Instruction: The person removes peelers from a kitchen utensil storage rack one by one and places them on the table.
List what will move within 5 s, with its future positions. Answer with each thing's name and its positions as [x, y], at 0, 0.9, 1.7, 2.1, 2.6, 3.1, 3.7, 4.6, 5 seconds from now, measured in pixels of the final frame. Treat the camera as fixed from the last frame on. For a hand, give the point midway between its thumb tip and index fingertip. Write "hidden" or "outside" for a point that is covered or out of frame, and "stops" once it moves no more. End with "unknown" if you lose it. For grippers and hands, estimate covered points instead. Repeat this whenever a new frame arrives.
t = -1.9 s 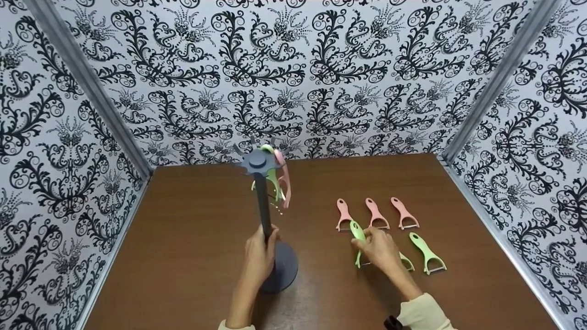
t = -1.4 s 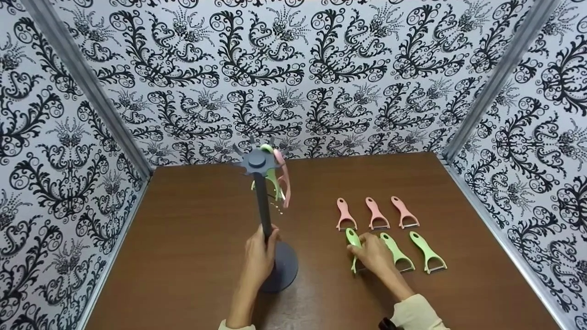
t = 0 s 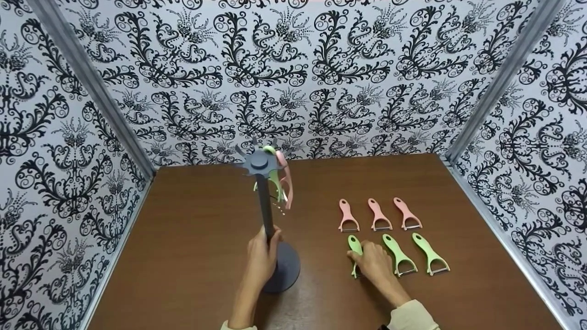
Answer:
right hand: [355, 255] [353, 233] [328, 198] [315, 188] [300, 188] [286, 187] [282, 195] stops

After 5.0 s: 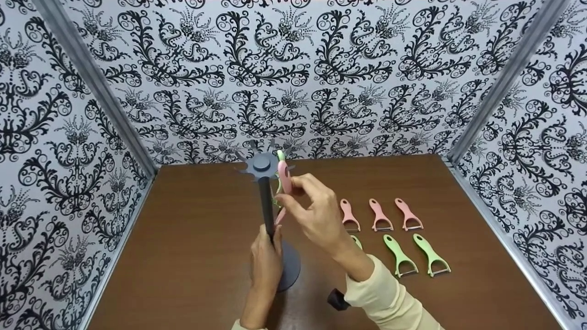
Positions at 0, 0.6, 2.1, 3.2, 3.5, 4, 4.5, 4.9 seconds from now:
pink peeler: [285, 186] [299, 190] [309, 189] [335, 175] [335, 176] [334, 179] [326, 184] [322, 189]
right hand: [280, 195] [295, 196] [305, 195] [331, 182] [331, 182] [330, 182] [324, 187] [320, 191]

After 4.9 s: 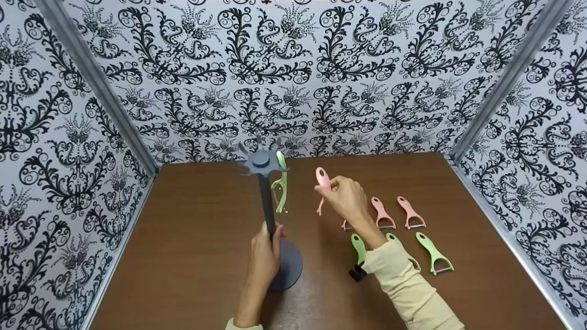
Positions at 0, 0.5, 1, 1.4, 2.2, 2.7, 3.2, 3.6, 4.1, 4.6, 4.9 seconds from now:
pink peeler: [325, 188] [322, 195] [320, 200] [317, 204] [314, 210] [313, 212] [312, 213] [311, 213] [311, 214] [313, 221] [313, 221]
right hand: [323, 190] [320, 198] [318, 204] [317, 210] [316, 215] [315, 216] [314, 216] [314, 216] [317, 214] [317, 195] [312, 184]

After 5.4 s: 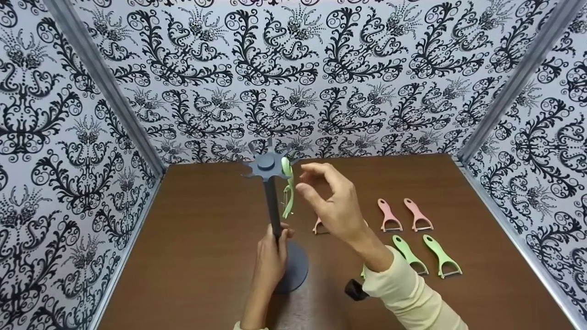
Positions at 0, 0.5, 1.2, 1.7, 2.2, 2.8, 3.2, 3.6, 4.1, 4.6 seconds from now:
green peeler: [290, 186] [290, 186] [290, 187] [291, 187] [294, 188] [303, 187] [307, 186] [310, 187] [314, 185] [329, 182]
right hand: [301, 180] [291, 184] [284, 188] [285, 190] [288, 190] [297, 189] [301, 189] [304, 189] [307, 188] [322, 184]

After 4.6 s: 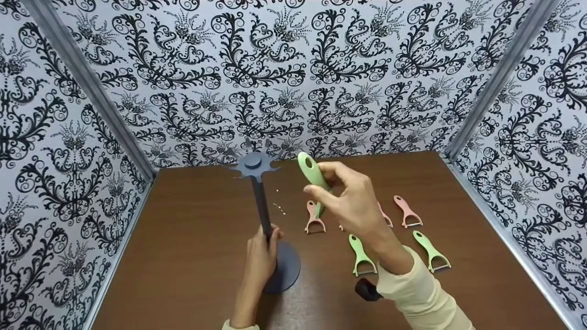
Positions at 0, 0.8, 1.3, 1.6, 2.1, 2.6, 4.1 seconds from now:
green peeler: [317, 181] [336, 184] [341, 187] [343, 190] [340, 201] [333, 215] [320, 247]
right hand: [309, 183] [329, 186] [335, 190] [337, 193] [335, 203] [332, 219] [321, 249]

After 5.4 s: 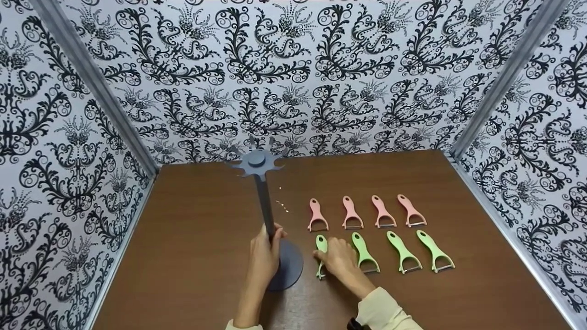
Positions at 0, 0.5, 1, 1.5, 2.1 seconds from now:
right hand: [322, 256] [321, 256] [321, 254] [325, 245] [340, 228]

